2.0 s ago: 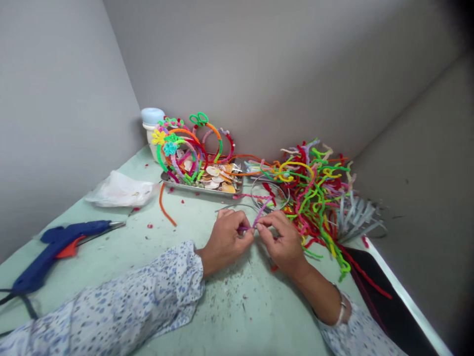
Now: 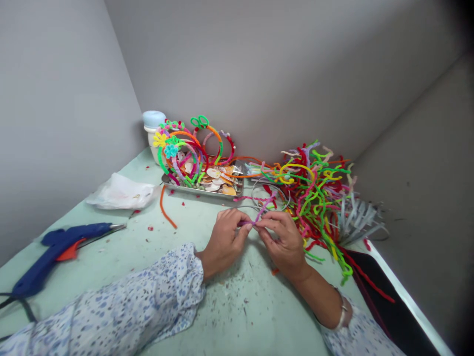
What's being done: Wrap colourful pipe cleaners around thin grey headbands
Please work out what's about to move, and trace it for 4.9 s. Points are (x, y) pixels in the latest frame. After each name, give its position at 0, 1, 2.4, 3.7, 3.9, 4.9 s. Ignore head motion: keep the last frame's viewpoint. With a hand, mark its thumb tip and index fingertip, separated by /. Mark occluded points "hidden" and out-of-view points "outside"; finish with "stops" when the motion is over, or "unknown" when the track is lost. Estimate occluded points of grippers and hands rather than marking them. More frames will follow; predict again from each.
purple pipe cleaner: (256, 221) (257, 221) (254, 222) (256, 229) stops

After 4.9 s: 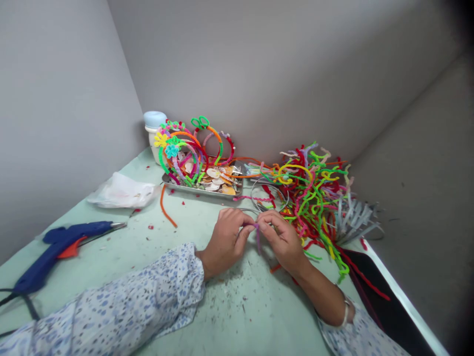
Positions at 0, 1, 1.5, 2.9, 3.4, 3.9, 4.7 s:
right hand: (262, 223)/(259, 230) (267, 222)/(262, 218) (260, 226)/(258, 222) (259, 227)/(257, 225) (256, 225)/(258, 226) (257, 225)/(258, 228) (260, 226)/(258, 230)

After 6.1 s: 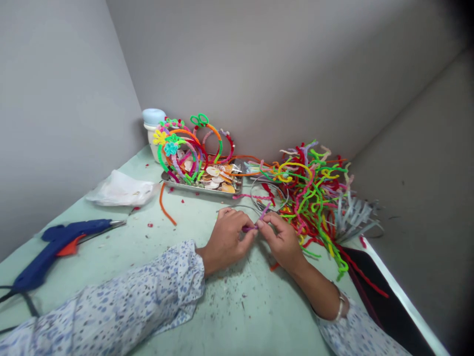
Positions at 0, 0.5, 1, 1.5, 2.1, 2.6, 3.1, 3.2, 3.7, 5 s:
left hand: (255, 231)/(251, 234) (252, 225)/(252, 227) stops
right hand: (259, 222)/(261, 230) (261, 221)/(262, 221) (258, 226)/(255, 221) (258, 225)/(255, 219) (258, 224)/(255, 218) (257, 223)/(254, 221) (259, 223)/(256, 220) (259, 223)/(256, 220) (259, 223)/(257, 223) (260, 221)/(256, 227)

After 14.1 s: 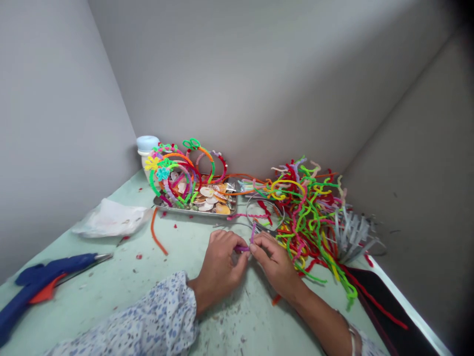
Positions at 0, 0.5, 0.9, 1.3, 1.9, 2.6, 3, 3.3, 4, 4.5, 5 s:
purple pipe cleaner: (251, 242) (249, 243) (245, 240) (246, 242) (248, 242) (247, 243) (246, 248) (246, 247) (247, 251) stops
right hand: (252, 244)/(254, 254) (252, 245)/(252, 251) (255, 248)/(252, 244) (253, 249)/(249, 245) (253, 248)/(248, 243) (253, 247)/(249, 242) (252, 247)/(249, 245) (253, 247)/(250, 243) (254, 247)/(252, 250) stops

